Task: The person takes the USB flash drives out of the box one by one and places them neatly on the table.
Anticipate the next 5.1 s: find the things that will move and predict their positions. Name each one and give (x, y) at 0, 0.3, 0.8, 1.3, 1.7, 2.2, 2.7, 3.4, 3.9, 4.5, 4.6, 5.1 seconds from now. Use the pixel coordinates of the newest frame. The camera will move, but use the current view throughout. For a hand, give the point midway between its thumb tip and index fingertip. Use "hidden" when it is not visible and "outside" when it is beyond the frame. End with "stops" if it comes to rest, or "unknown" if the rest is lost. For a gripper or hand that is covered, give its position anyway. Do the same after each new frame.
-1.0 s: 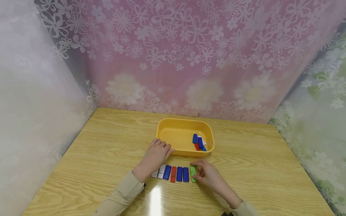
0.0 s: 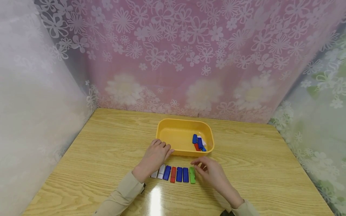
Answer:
dark blue USB flash drive: (200, 143) (200, 143) (200, 143) (199, 142) (198, 141) (194, 139) (197, 135) (205, 154) (200, 170) (199, 174) stops
right hand: (196, 165) (201, 155) (202, 140) (199, 141) (199, 141) (196, 138) (199, 132) (207, 151) (202, 166) (201, 171) (201, 172) (202, 168)

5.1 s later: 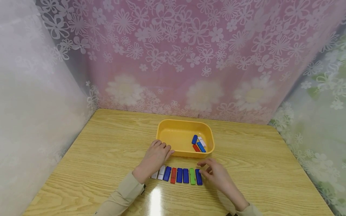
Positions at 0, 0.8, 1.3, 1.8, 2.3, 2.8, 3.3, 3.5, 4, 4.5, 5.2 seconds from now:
red USB flash drive: (196, 148) (196, 148) (196, 148) (193, 148) (191, 144) (197, 138) (206, 149) (207, 157) (205, 174) (205, 176) (204, 177)
right hand: (202, 168) (203, 143) (198, 145) (196, 147) (194, 144) (198, 134) (207, 144) (208, 152) (206, 170) (205, 172) (206, 167)

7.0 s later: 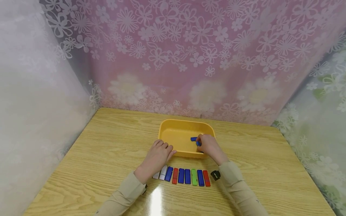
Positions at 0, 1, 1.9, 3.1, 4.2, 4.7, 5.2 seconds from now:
light blue USB flash drive: (198, 143) (200, 139) (214, 154) (212, 177) stops
right hand: (201, 146) (202, 136) (216, 149) (214, 173) (211, 142) (204, 138) (204, 139)

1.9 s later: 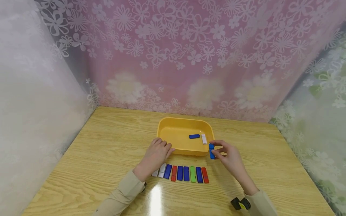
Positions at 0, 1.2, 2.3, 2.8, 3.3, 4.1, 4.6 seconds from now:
light blue USB flash drive: (212, 151) (210, 174) stops
white USB flash drive: (204, 139) (204, 139) (204, 139) (204, 139) (200, 139) (193, 138) (194, 134)
right hand: (214, 147) (212, 170) (209, 139) (202, 136) (202, 136) (196, 139) (196, 132)

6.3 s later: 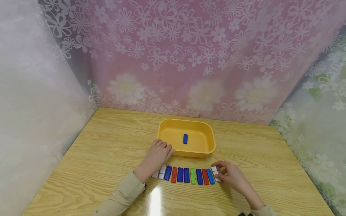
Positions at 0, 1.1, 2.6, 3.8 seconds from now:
right hand: (217, 170) (218, 153) (189, 139) (193, 135)

